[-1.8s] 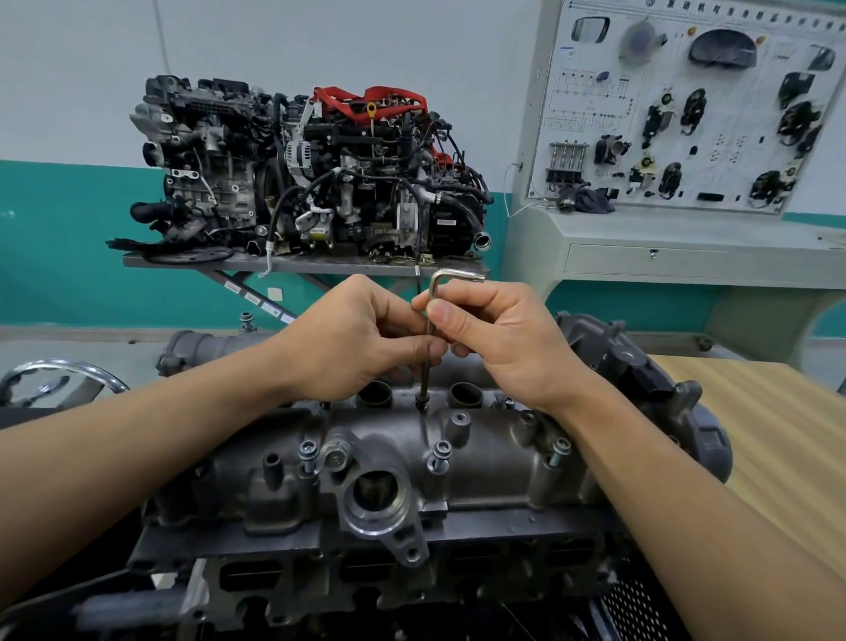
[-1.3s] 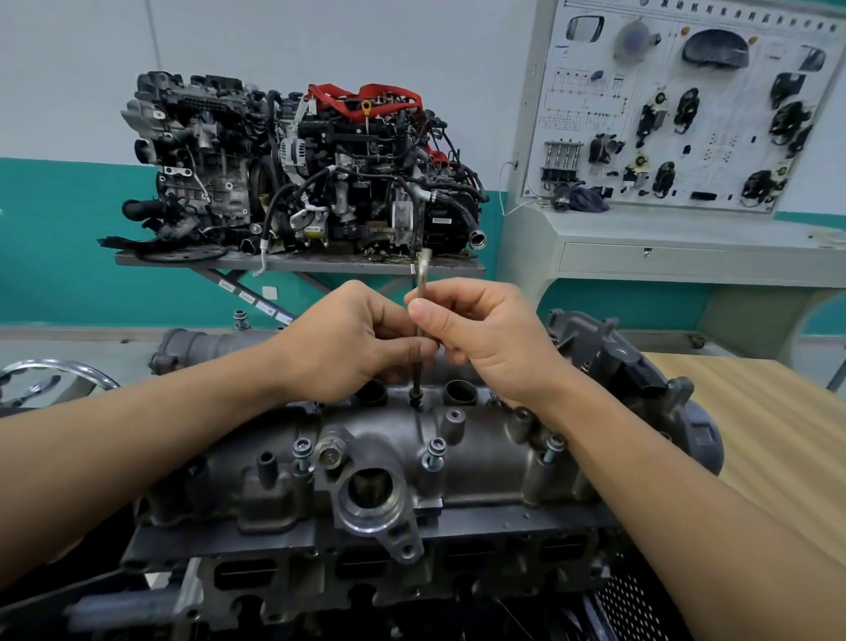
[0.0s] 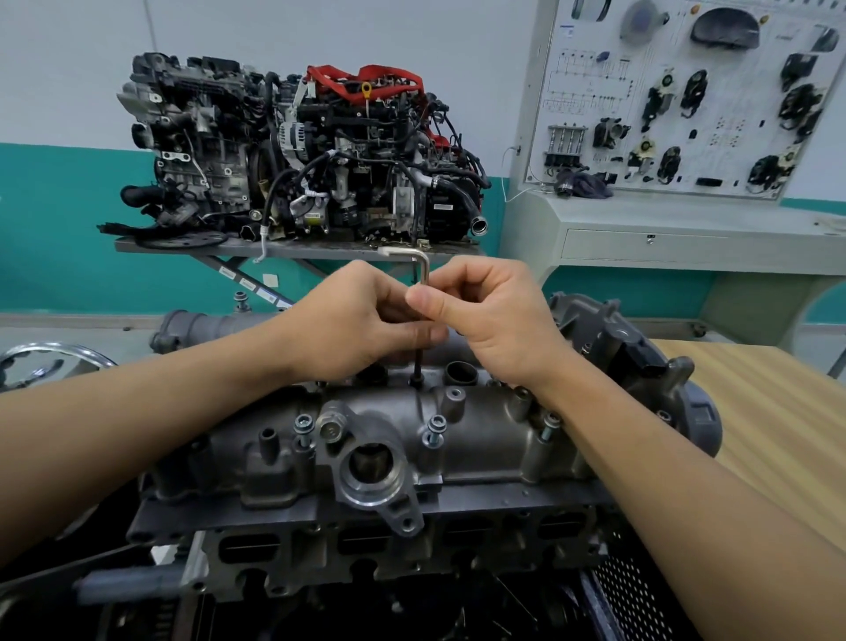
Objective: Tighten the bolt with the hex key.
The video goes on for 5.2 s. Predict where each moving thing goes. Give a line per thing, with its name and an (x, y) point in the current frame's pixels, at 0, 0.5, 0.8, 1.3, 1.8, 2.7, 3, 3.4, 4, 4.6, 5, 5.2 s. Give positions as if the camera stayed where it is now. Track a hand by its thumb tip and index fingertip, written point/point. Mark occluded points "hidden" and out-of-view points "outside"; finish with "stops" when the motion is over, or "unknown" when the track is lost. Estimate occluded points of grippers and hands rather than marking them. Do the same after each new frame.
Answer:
L-shaped metal hex key: (422, 311) (428, 314) (425, 317) (417, 314) (425, 306) (433, 310) (427, 309) (423, 311) (421, 302) (422, 225) (330, 289) (320, 286)
left hand: (445, 334)/(436, 349) (438, 324)/(433, 331) (447, 332)/(440, 343) (442, 335)/(430, 343) (440, 327)/(424, 346) (437, 325)/(429, 342) (432, 326)/(434, 340) (433, 330)/(433, 342) (426, 306)/(423, 323) (427, 223)/(437, 240) (339, 279)/(350, 290) (328, 281)/(340, 291)
right hand: (410, 293)/(417, 294) (410, 293)/(438, 294) (420, 291)/(421, 296) (414, 289)/(405, 285) (402, 259)/(420, 275) (456, 248)/(455, 247) (431, 254)/(433, 263) (428, 256)/(483, 279) (398, 250)/(459, 282) (427, 152)/(467, 202) (328, 214)/(370, 255) (308, 213)/(357, 251)

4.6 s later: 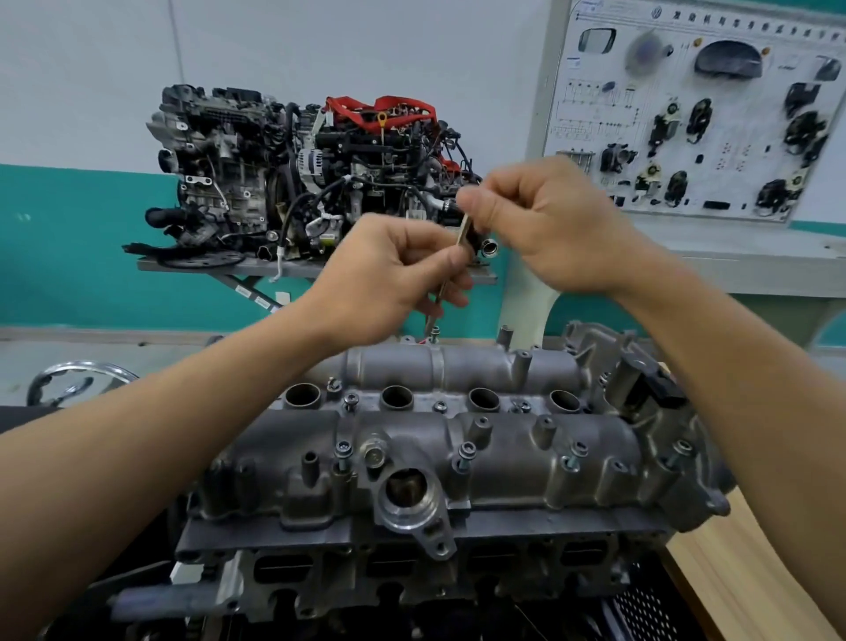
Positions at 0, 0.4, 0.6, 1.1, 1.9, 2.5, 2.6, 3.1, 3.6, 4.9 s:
L-shaped metal hex key: (451, 262) (365, 321) (356, 318) (352, 320) (356, 328) (359, 335) (356, 332) (354, 331) (356, 331) (351, 337)
left hand: (455, 260)/(464, 275) (375, 313)/(383, 322) (362, 313)/(373, 322) (365, 323)/(367, 330) (366, 354)/(354, 357) (370, 356)/(367, 355) (366, 357)/(371, 357) (365, 359)/(367, 361) (365, 354)/(374, 361) (374, 351)/(372, 363)
right hand: (457, 198)/(494, 242) (366, 253)/(402, 290) (348, 252)/(390, 285) (345, 263)/(363, 295) (354, 311)/(363, 299) (344, 328)/(365, 328) (345, 329)/(347, 326) (344, 328)/(343, 321) (348, 318)/(336, 315) (339, 335)/(340, 329)

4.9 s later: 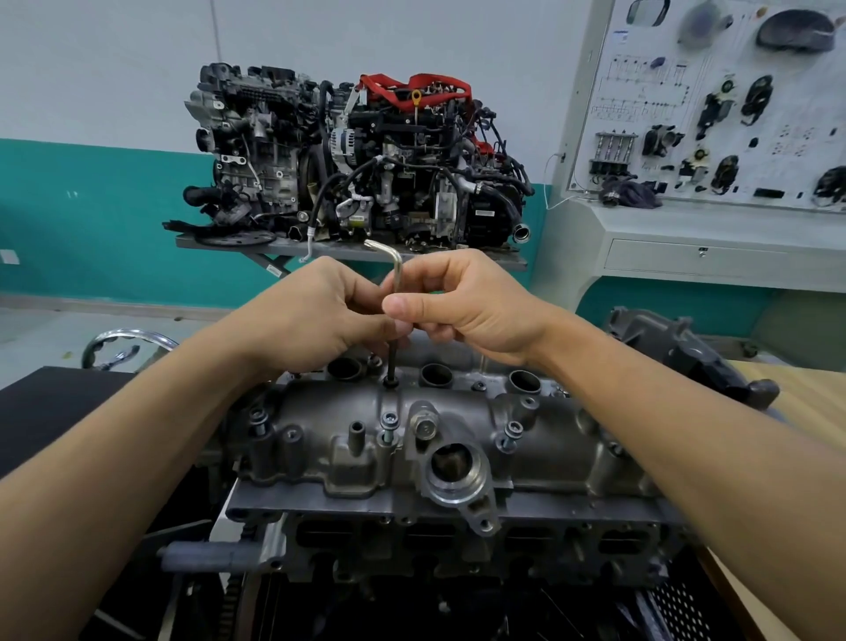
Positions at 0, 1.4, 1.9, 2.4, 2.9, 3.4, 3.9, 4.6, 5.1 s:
L-shaped metal hex key: (395, 312) (399, 309) (394, 283) (289, 289) (291, 285) (288, 289) (290, 289) (286, 293) (286, 295)
left hand: (418, 327)/(415, 339) (413, 325)/(413, 349) (407, 294)/(409, 312) (304, 304)/(310, 320) (304, 291)/(313, 310) (303, 295)/(310, 319) (305, 297)/(311, 320) (307, 295)/(307, 316) (300, 304)/(321, 324)
right hand: (384, 309)/(385, 303) (368, 267)/(369, 242) (375, 232)/(352, 201) (283, 235)/(264, 207) (277, 231)/(291, 263) (284, 250)/(267, 262) (288, 254)/(262, 261) (279, 264)/(270, 263) (292, 285)/(266, 281)

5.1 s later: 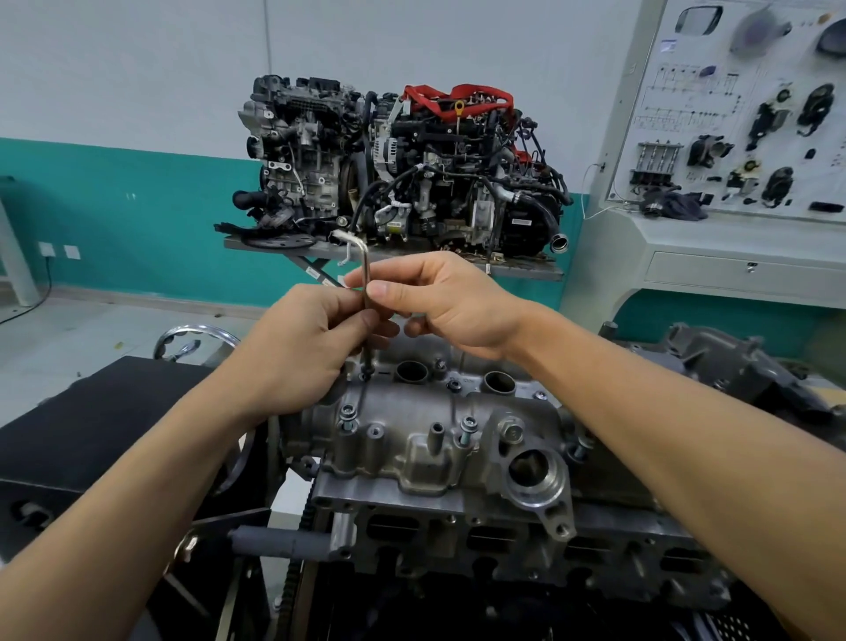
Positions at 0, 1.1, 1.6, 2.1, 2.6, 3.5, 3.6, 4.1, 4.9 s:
left hand: (378, 309)/(395, 329) (378, 318)/(384, 331) (376, 315)/(382, 329) (382, 322)/(381, 335) (368, 312)/(383, 313) (386, 325)/(388, 331) (387, 335)/(395, 333) (376, 340)/(386, 340) (384, 337)/(387, 341)
right hand: (372, 291)/(349, 286) (357, 297)/(353, 286) (358, 301)/(359, 290) (362, 311)/(382, 300) (363, 299)/(356, 293) (356, 295)/(357, 293) (357, 296)/(363, 291) (357, 290)/(352, 288) (360, 302)/(365, 297)

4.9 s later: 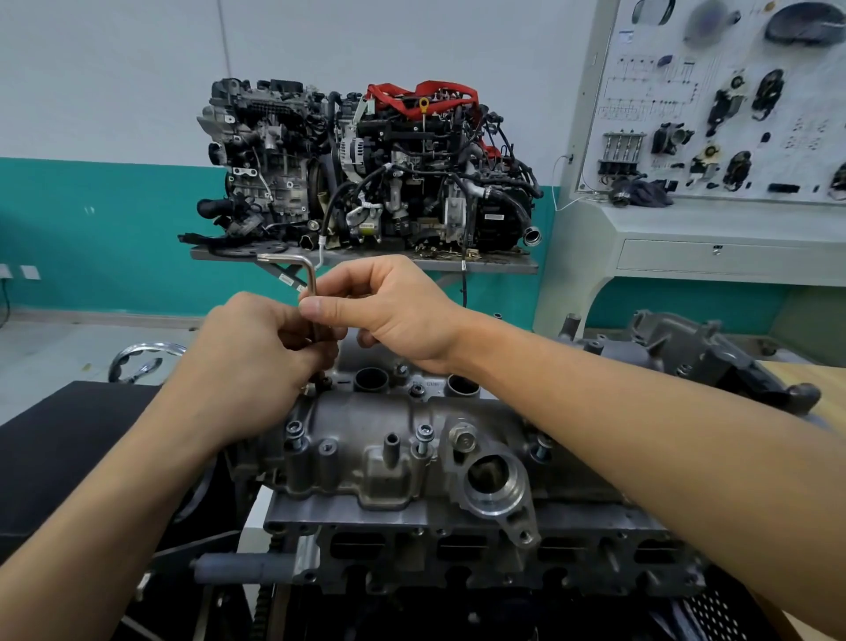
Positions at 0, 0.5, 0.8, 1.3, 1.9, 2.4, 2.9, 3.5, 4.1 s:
left hand: (338, 345)/(340, 349) (341, 343)/(343, 346) (348, 335)/(354, 327) (340, 339)/(340, 336) (335, 337)/(334, 334) (336, 341)/(323, 343) (342, 349)/(345, 343) (339, 330)/(336, 342) (334, 329)/(336, 348)
right hand: (307, 310)/(311, 305) (307, 303)/(311, 299) (316, 294)/(320, 292) (321, 297)/(330, 298) (319, 290)/(312, 294) (325, 292)/(310, 290) (314, 308)/(327, 313) (312, 305)/(328, 305) (309, 310)/(319, 307)

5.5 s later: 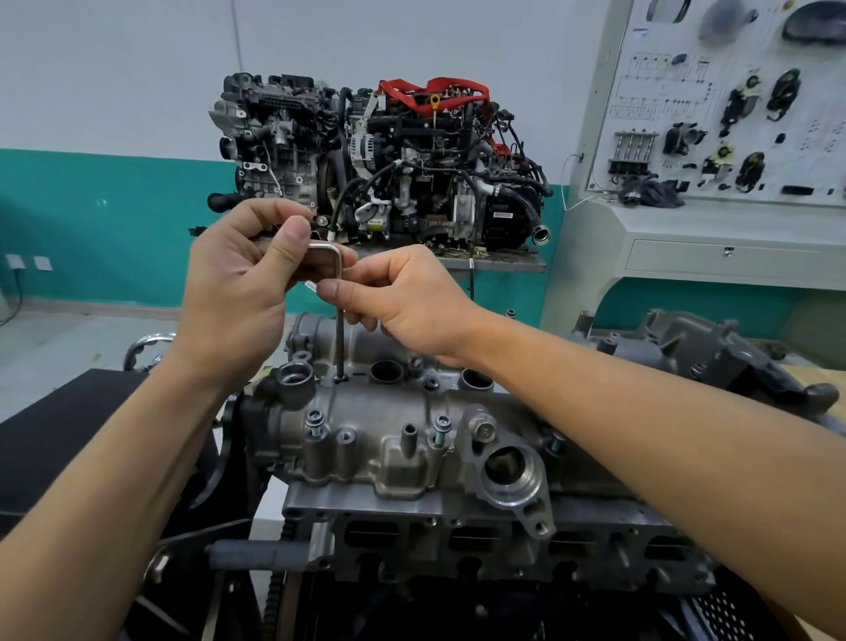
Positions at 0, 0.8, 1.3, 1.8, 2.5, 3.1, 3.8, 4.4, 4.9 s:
L-shaped metal hex key: (340, 304) (438, 321) (440, 318) (441, 319) (503, 290) (539, 328) (544, 342) (545, 334) (545, 333)
left hand: (302, 206)/(311, 209) (441, 254)/(455, 259) (445, 259)/(451, 256) (448, 259)/(457, 257) (521, 222)/(537, 208) (550, 265)/(564, 260) (564, 293)/(574, 284) (567, 290)/(570, 276) (550, 258)/(563, 280)
right hand: (324, 292)/(336, 308) (431, 297)/(444, 321) (431, 289)/(453, 327) (436, 293)/(450, 330) (499, 264)/(500, 298) (532, 298)/(546, 335) (536, 322)/(539, 343) (542, 305)/(547, 340) (540, 301)/(558, 343)

